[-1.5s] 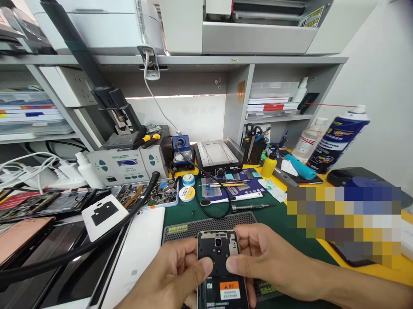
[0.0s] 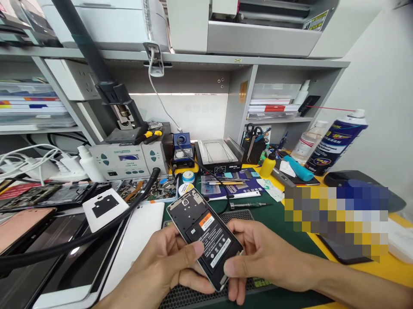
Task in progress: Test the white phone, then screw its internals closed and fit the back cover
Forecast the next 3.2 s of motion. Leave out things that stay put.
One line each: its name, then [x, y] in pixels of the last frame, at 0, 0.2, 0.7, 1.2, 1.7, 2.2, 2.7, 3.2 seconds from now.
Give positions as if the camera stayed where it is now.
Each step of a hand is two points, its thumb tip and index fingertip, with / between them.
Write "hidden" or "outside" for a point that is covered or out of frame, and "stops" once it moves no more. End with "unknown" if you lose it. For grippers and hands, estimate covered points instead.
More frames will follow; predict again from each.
white phone with exposed battery: [205, 238] [206, 238] [206, 237] [207, 235] [209, 238] [215, 231] [223, 222] [219, 231]
left hand: [212, 239]/[215, 233] [213, 240]/[218, 234] [211, 247]/[220, 241] [206, 245]/[219, 246] [204, 246]/[222, 251] [186, 220]/[196, 204] [180, 205]/[191, 220] [197, 216]/[193, 215]
right hand: [227, 272]/[220, 248] [226, 274]/[217, 247] [229, 263]/[216, 246] [228, 265]/[216, 248] [229, 269]/[213, 248] [241, 232]/[219, 230] [241, 225]/[218, 242] [232, 226]/[220, 242]

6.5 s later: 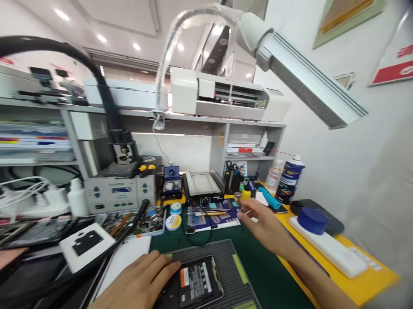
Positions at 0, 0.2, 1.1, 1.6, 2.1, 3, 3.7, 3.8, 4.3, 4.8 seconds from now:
gray precision screwdriver: [248, 212] [235, 208] [213, 216] [214, 213] [212, 217] [215, 216] [213, 218] [213, 218] [213, 218] [210, 222]
left hand: outside/[181, 270] outside/[179, 267] [174, 240]/[171, 249] [177, 236]/[174, 246] [178, 233]/[174, 243] [189, 238]/[185, 242] [188, 240]/[184, 242] [188, 241]/[184, 242] [191, 239]/[190, 241] [191, 248]/[186, 268]
right hand: [239, 213]/[234, 208] [233, 203]/[232, 206] [207, 220]/[206, 217] [208, 218]/[207, 216] [206, 218]/[206, 217] [209, 221]/[209, 218] [208, 222]/[208, 219] [208, 223]/[208, 220] [210, 225]/[215, 196] [212, 231]/[209, 194]

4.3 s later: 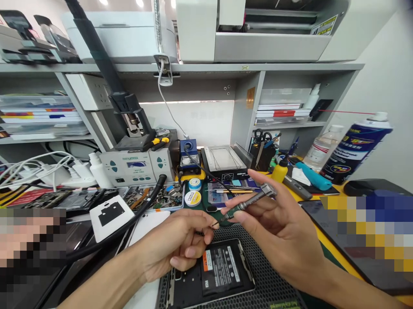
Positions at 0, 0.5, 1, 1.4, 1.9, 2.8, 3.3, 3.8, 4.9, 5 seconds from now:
white phone with exposed battery: [212, 273] [214, 272] [214, 273] [215, 273] [219, 274] [225, 270] [226, 271] [225, 270] [218, 275] [211, 271]
gray precision screwdriver: [247, 203] [242, 208] [239, 210] [238, 212] [238, 215] [239, 217] [243, 211] [239, 215] [242, 218] [255, 202]
left hand: [214, 223]/[214, 226] [215, 234]/[210, 254] [215, 241]/[213, 262] [213, 244]/[212, 264] [224, 285]/[226, 266] [233, 298]/[238, 262] [233, 297]/[239, 264] [233, 299]/[235, 262] [222, 276]/[228, 253] [197, 232]/[205, 230]
right hand: [241, 211]/[249, 174] [244, 218]/[239, 170] [242, 222]/[232, 178] [240, 224]/[229, 181] [241, 229]/[228, 188] [239, 230]/[225, 194] [239, 226]/[231, 188] [240, 230]/[228, 191] [245, 223]/[235, 186] [251, 211]/[250, 172]

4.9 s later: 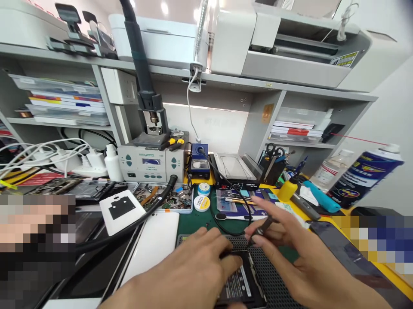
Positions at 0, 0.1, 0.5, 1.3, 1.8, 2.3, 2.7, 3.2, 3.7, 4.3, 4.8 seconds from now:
white phone with exposed battery: [229, 285] [222, 281] stops
gray precision screwdriver: [261, 230] [277, 215] [267, 220] [266, 220] [266, 219] [267, 218] [265, 218] [269, 216] [270, 217] [272, 214] [279, 211]
left hand: [236, 287]/[241, 264] [212, 238]/[218, 237] [199, 223]/[201, 227] [199, 226]/[198, 233] [205, 221]/[200, 229] [202, 220]/[206, 227] [205, 220]/[208, 227] [208, 214]/[207, 223] [217, 221]/[213, 230] [221, 224]/[218, 225] [236, 234]/[234, 232]
right hand: [263, 235]/[256, 197] [271, 224]/[273, 186] [265, 227]/[267, 188] [264, 228]/[264, 190] [264, 228]/[264, 190] [264, 227]/[264, 189] [263, 225]/[262, 189] [265, 225]/[266, 187] [266, 227]/[267, 187] [267, 222]/[270, 184] [272, 213]/[281, 176]

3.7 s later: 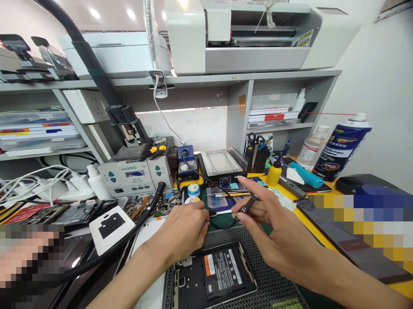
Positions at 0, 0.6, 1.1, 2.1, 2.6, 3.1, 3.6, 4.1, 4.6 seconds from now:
white phone with exposed battery: [214, 276] [214, 276] [214, 276] [214, 276] [214, 276] [214, 276] [214, 276] [214, 276] [230, 272]
gray precision screwdriver: [246, 206] [248, 204] [253, 200] [259, 196] [259, 198] [258, 199] [259, 207] [253, 212] [252, 242]
tiny screw: hidden hidden [222, 231] [226, 222] [227, 223] [226, 223] [227, 226] hidden hidden
left hand: [206, 220]/[205, 228] [208, 221]/[206, 223] [220, 228]/[218, 227] [224, 218]/[227, 229] [225, 217]/[227, 230] [225, 217]/[228, 232] [226, 217]/[227, 234] [228, 229]/[230, 243] [236, 270]/[235, 272]
right hand: [245, 216]/[239, 179] [245, 211]/[241, 175] [248, 202]/[251, 165] [255, 199]/[264, 164] [254, 201]/[265, 165] [254, 204]/[265, 166] [256, 217]/[266, 173] [254, 226]/[244, 181] [260, 265]/[229, 215]

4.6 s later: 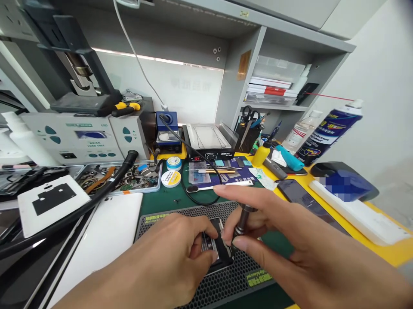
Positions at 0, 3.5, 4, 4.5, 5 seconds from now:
white phone with exposed battery: [208, 249] [211, 248] [212, 248] [189, 254] [189, 254]
gray precision screwdriver: [242, 223] [247, 248] [245, 227] [243, 209] [241, 192]
left hand: [215, 247]/[214, 249] [207, 251]/[216, 250] [204, 252]/[212, 254] [184, 212]/[188, 215] [169, 198]/[168, 208]
right hand: [246, 246]/[218, 191] [246, 256]/[219, 218] unknown

